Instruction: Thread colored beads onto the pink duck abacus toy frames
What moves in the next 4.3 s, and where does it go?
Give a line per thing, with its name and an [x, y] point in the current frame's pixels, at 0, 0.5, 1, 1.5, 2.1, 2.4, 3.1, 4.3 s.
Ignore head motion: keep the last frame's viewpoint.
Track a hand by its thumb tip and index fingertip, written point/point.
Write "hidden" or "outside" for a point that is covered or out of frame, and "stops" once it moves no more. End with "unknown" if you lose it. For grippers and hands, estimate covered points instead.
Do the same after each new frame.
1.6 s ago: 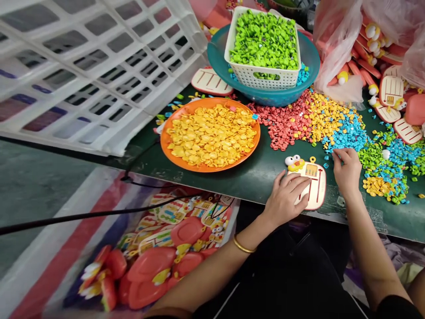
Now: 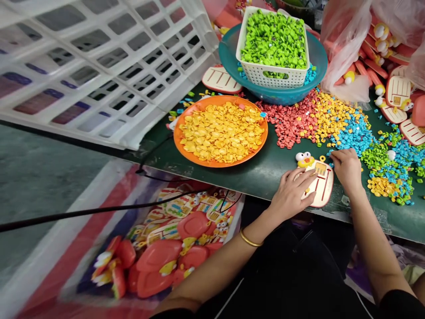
left hand: [315, 193]/[318, 177] [314, 193]/[311, 184] [314, 193]/[315, 178] [314, 194]/[314, 182] [313, 193]/[311, 180] [313, 193]/[311, 182] [314, 195]/[310, 185] [314, 199]/[309, 180]
right hand: [334, 156]/[329, 156] [330, 174]/[325, 174] [336, 153]/[331, 153] [327, 178]/[318, 176] [332, 148]/[329, 149] [333, 149]/[328, 149] [324, 181]/[317, 180] [321, 164]/[314, 162]

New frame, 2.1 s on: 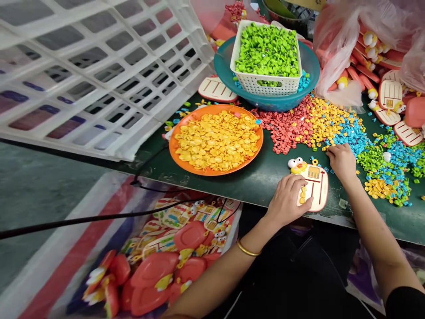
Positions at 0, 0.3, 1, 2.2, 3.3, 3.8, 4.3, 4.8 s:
left hand: [310, 197]/[308, 185] [310, 197]/[307, 186] [311, 199]/[307, 189] [312, 203]/[306, 184] [318, 202]/[320, 180] [319, 203]/[328, 187] [317, 201]/[316, 189] [319, 201]/[322, 186]
right hand: [328, 151]/[325, 153] [328, 152]/[324, 152] [320, 184]/[314, 184] [317, 167]/[310, 166] [328, 172]/[319, 170] [331, 172]/[327, 171] [326, 186]/[316, 182] [330, 175]/[324, 172]

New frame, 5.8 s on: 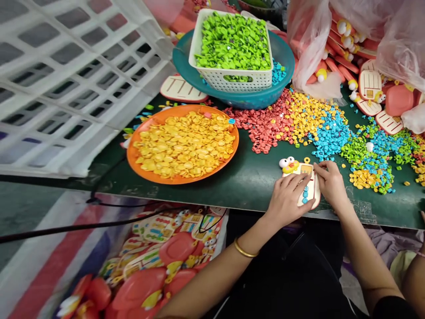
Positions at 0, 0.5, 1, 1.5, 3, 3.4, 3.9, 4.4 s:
left hand: [315, 198]/[313, 178] [314, 200]/[310, 177] [312, 199]/[312, 181] [319, 203]/[318, 179] [318, 206]/[314, 181] [318, 204]/[315, 175] [319, 199]/[319, 206] [315, 195]/[319, 208]
right hand: [317, 171]/[309, 167] [297, 145]/[296, 145] [316, 172]/[312, 174] [322, 159]/[320, 161] [325, 167]/[319, 164] [331, 174]/[322, 171] [325, 199]/[319, 199] [318, 203]/[311, 199]

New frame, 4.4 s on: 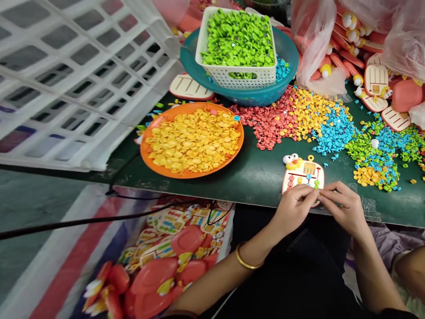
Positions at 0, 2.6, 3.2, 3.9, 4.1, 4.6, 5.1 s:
pink and cream duck abacus frame: [303, 181] hidden hidden [193, 244] stops
pink and cream duck abacus frame: hidden hidden hidden [350, 146] [304, 207] [298, 198] [298, 198]
translucent pink plastic bag: [321, 35] [321, 35] [342, 43] [329, 41] stops

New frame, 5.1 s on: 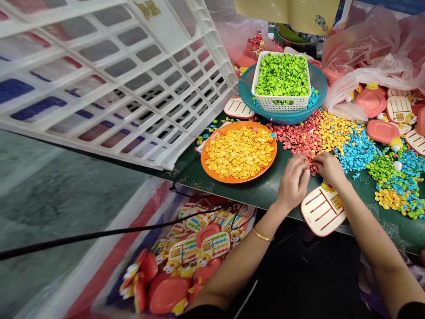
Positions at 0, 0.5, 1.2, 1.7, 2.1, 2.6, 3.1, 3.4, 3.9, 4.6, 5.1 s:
pink and cream duck abacus frame: [323, 209] [332, 203] [334, 207] [334, 205] stops
left hand: [311, 177]/[314, 166] [332, 215]/[339, 201] [336, 222]/[338, 197] [335, 221]/[333, 196] [335, 220]/[329, 196] [335, 220]/[333, 196] [336, 219]/[333, 195] [336, 219]/[331, 196] [334, 218]/[347, 206] [336, 219]/[331, 196] [335, 218]/[329, 198]
right hand: [315, 162]/[311, 162] [348, 186]/[347, 188] [334, 180]/[325, 177] [341, 177]/[341, 181] [354, 189]/[354, 192] [355, 183]/[349, 179] [349, 197]/[343, 193] [342, 206]/[330, 200] [347, 185]/[339, 182] [350, 195]/[345, 190] [348, 200]/[339, 196]

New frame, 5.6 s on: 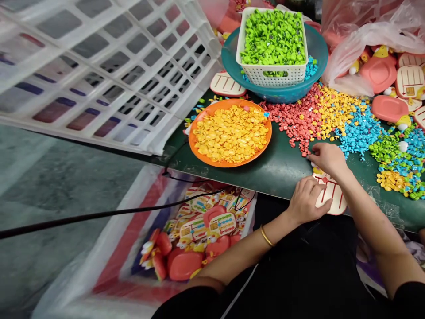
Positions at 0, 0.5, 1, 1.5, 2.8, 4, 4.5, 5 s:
left hand: [332, 202]/[327, 187] [330, 196]/[327, 179] [329, 193]/[324, 188] [327, 193]/[334, 179] [329, 192]/[333, 180] [333, 194]/[329, 183] [333, 195]/[335, 180] [334, 195]/[329, 182]
right hand: [313, 155]/[313, 154] [349, 177]/[342, 175] [335, 183]/[326, 181] [348, 168]/[345, 166] [350, 163]/[346, 164] [345, 180]/[337, 179] [361, 153]/[361, 152] [347, 178]/[339, 176]

